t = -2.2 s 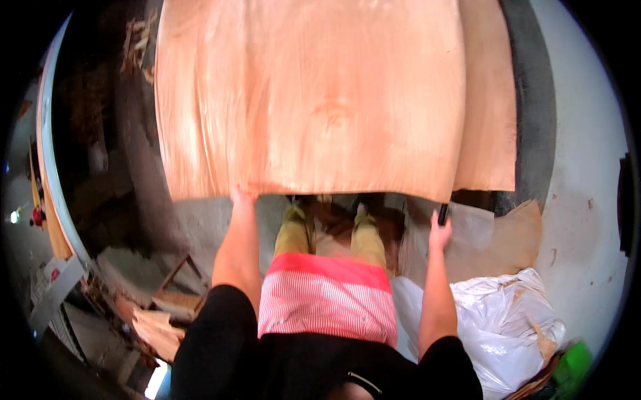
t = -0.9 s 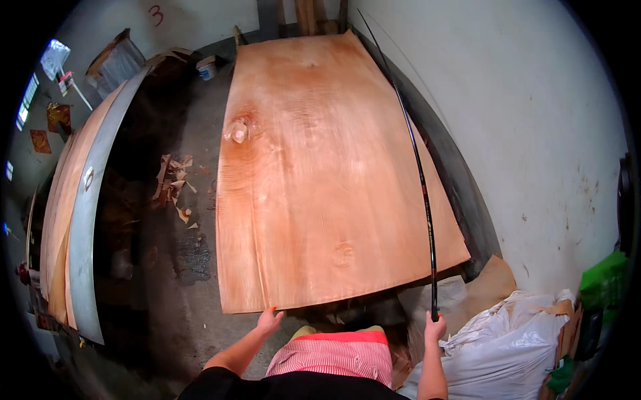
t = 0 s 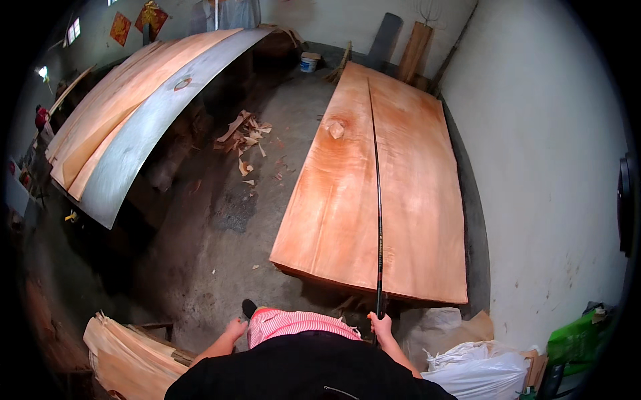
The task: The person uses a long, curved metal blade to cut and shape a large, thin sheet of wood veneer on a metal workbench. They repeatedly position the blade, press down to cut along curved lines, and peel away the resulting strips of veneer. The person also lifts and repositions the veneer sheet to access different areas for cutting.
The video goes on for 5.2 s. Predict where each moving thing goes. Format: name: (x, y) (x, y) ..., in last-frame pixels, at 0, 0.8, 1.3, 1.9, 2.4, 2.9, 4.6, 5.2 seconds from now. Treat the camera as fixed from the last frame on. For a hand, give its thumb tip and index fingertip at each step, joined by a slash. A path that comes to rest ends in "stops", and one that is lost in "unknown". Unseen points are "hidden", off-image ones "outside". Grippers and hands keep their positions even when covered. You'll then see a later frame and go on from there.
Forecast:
long black tapered rod: (379, 190) (229, 106) (176, 109) (175, 92) (169, 101) (169, 101) (162, 101) (159, 99)
black utility knife: (385, 305) (227, 187) (160, 163) (158, 140) (147, 145) (147, 143) (136, 137) (139, 129)
large veneer sheet with knot hole: (135, 95) (135, 95) (135, 95) (135, 95) (116, 129) (114, 132) (109, 123) (107, 127)
left hand: (246, 322)/(239, 320) (158, 280)/(157, 284) (115, 247)/(117, 249) (79, 182)/(83, 183) (68, 185)/(74, 190) (67, 190)/(71, 196) (84, 215)/(87, 214) (100, 199)/(106, 205)
right hand: (370, 313)/(371, 317) (217, 194)/(220, 201) (155, 168)/(156, 172) (153, 149)/(154, 153) (142, 154)/(143, 158) (142, 154)/(143, 157) (130, 144)/(131, 148) (137, 131)/(135, 137)

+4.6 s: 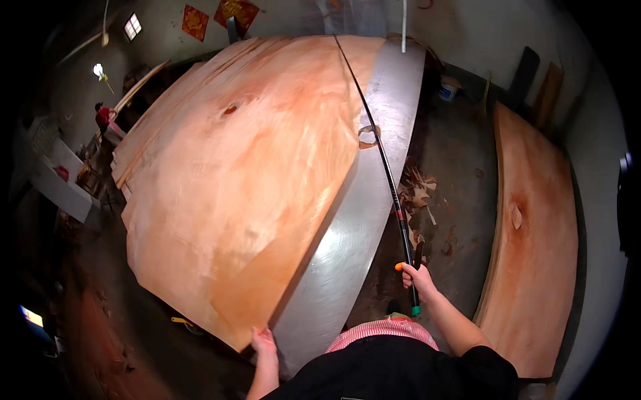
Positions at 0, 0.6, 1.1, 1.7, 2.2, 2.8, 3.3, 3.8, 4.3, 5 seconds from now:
long black tapered rod: (386, 165) (365, 162) (287, 142) (283, 138) stops
black utility knife: (418, 256) (398, 230) (383, 211) (377, 172) (403, 141) (372, 145) (366, 150) (373, 143) (398, 146) (427, 152)
large veneer sheet with knot hole: (245, 160) (243, 165) (243, 165) (246, 156) (249, 144) (259, 133) (259, 133) (259, 133) (259, 133) (254, 140)
ring-shaped brown veneer scrap: (369, 136) (369, 136) (369, 136) (369, 136) (350, 147) (347, 146) (346, 146) (351, 144) (361, 151) hidden
left hand: (251, 327)/(255, 324) (311, 325)/(321, 329) (285, 244)/(277, 244) (279, 218)/(274, 220) (320, 204)/(301, 183) (334, 199)/(322, 179) (328, 206)/(317, 187) (319, 210)/(305, 193) (321, 208)/(306, 194) (332, 205)/(323, 205)
right hand: (405, 265)/(405, 270) (410, 241)/(404, 248) (388, 219)/(384, 211) (385, 180)/(385, 174) (400, 145)/(404, 144) (377, 150)/(380, 150) (371, 152)/(368, 152) (376, 143)/(373, 145) (401, 144)/(400, 145) (428, 148)/(427, 149)

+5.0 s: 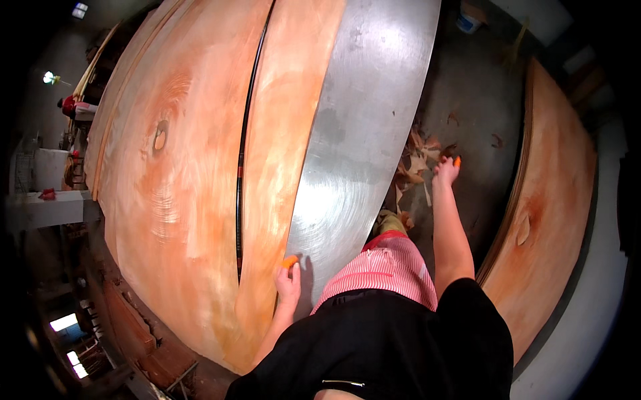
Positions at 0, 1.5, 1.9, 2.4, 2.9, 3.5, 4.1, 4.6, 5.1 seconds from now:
long black tapered rod: (247, 110) (247, 110) (247, 110) (271, 99) (237, 110) (208, 122) (174, 66) stops
black utility knife: (446, 160) (359, 84) (350, 92) (339, 89) (235, 99) (246, 78) (322, 47) (308, 43) (297, 38)
large veneer sheet with knot hole: (198, 155) (214, 129) (209, 117) (209, 126) (209, 126) (209, 126) (211, 124) (208, 114) (199, 109)
left hand: (298, 265)/(290, 257) (273, 300)/(273, 294) (247, 299)/(255, 301) (247, 244)/(251, 232) (178, 229)/(180, 217) (174, 227)/(175, 216) (232, 221)/(253, 225) (235, 236)/(243, 232) (226, 242)/(230, 241)
right hand: (448, 155)/(446, 155) (344, 81)/(348, 85) (339, 95)/(343, 101) (337, 96)/(337, 101) (232, 93)/(225, 94) (247, 69)/(235, 73) (316, 48)/(316, 57) (303, 50)/(308, 53) (293, 45)/(297, 47)

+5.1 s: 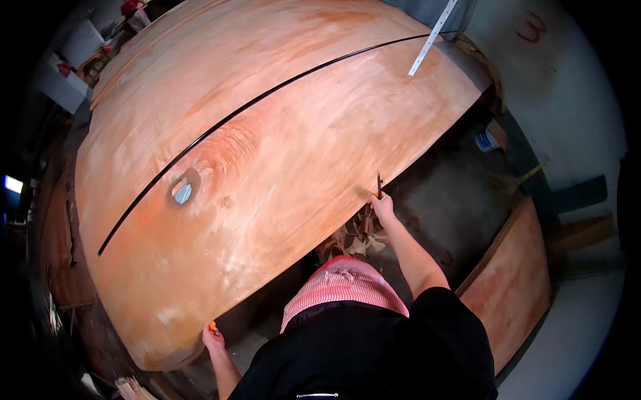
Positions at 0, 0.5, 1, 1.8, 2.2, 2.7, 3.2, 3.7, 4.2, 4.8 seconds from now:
long black tapered rod: (250, 103) (250, 103) (250, 103) (250, 103) (250, 103) (249, 209) (252, 219) (181, 204) (204, 149) (204, 149)
black utility knife: (379, 188) (404, 175) (425, 171) (327, 163) (335, 147) (244, 231) (223, 247) (145, 241) (126, 285) (135, 342)
large veneer sheet with knot hole: (235, 155) (225, 163) (244, 187) (243, 178) stops
left hand: (204, 322)/(208, 323) (212, 324)/(215, 325) (276, 328)/(282, 330) (303, 319)/(309, 320) (301, 332)/(305, 332) (270, 358)/(275, 358) (281, 388)/(284, 385) outside/(219, 399) outside outside
right hand: (369, 194)/(371, 198) (393, 177)/(395, 179) (415, 170)/(419, 175) (337, 161)/(337, 158) (345, 147)/(344, 144) (236, 235)/(235, 236) (214, 248)/(216, 250) (147, 245)/(143, 240) (123, 288)/(123, 286) (132, 343)/(137, 338)

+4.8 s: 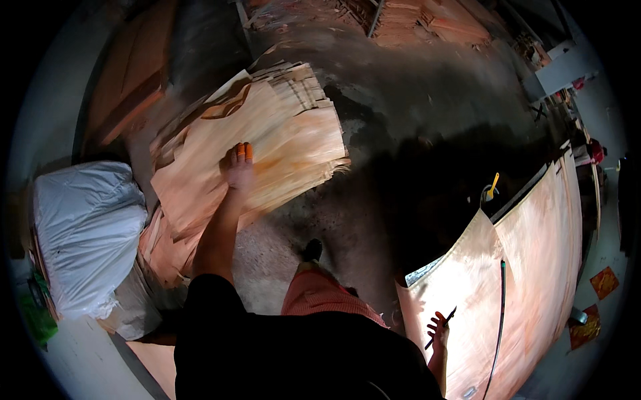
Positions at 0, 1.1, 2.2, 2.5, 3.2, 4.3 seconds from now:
black utility knife: (442, 326) (373, 395) outside outside outside (466, 376)
small veneer piece with cutouts: (225, 155) (442, 172) (502, 339) (482, 350) (476, 352) (472, 352)
left hand: (248, 164)/(248, 147) (433, 245)/(424, 229) (494, 358)/(495, 357) (477, 368)/(481, 367) (472, 372)/(481, 367) (478, 364)/(487, 355)
right hand: (441, 318)/(438, 313) (371, 392)/(371, 389) outside/(410, 399) outside outside/(454, 398) (466, 381)/(465, 379)

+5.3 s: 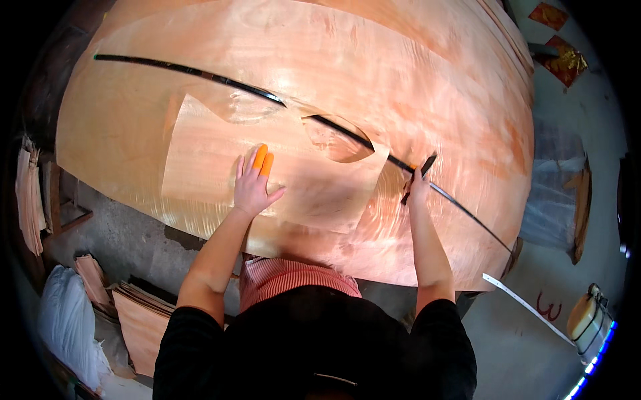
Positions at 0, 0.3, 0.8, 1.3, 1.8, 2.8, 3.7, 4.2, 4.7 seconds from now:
long black tapered rod: (335, 127) (341, 58) (360, 64) stops
black utility knife: (422, 174) (422, 93) (305, 168) (341, 165) (348, 197) (375, 195) (408, 187) (338, 202) (349, 234)
small veneer piece with cutouts: (272, 168) (272, 168) (272, 168) (272, 168) (272, 168) (273, 165) (279, 162) (275, 152) (281, 167)
left hand: (283, 188)/(271, 156) (282, 189)/(270, 157) (284, 187)/(272, 156) (284, 187)/(273, 156) (305, 190)/(312, 168) (304, 191)/(311, 168) (245, 201)/(248, 179) (237, 190)/(247, 173) (266, 205)/(265, 175)
right hand: (418, 167)/(416, 171) (414, 98)/(410, 97) (323, 170)/(323, 170) (360, 171)/(354, 168) (357, 212)/(359, 204) (361, 198)/(363, 205) (391, 192)/(386, 192) (335, 199)/(330, 190) (348, 224)/(344, 224)

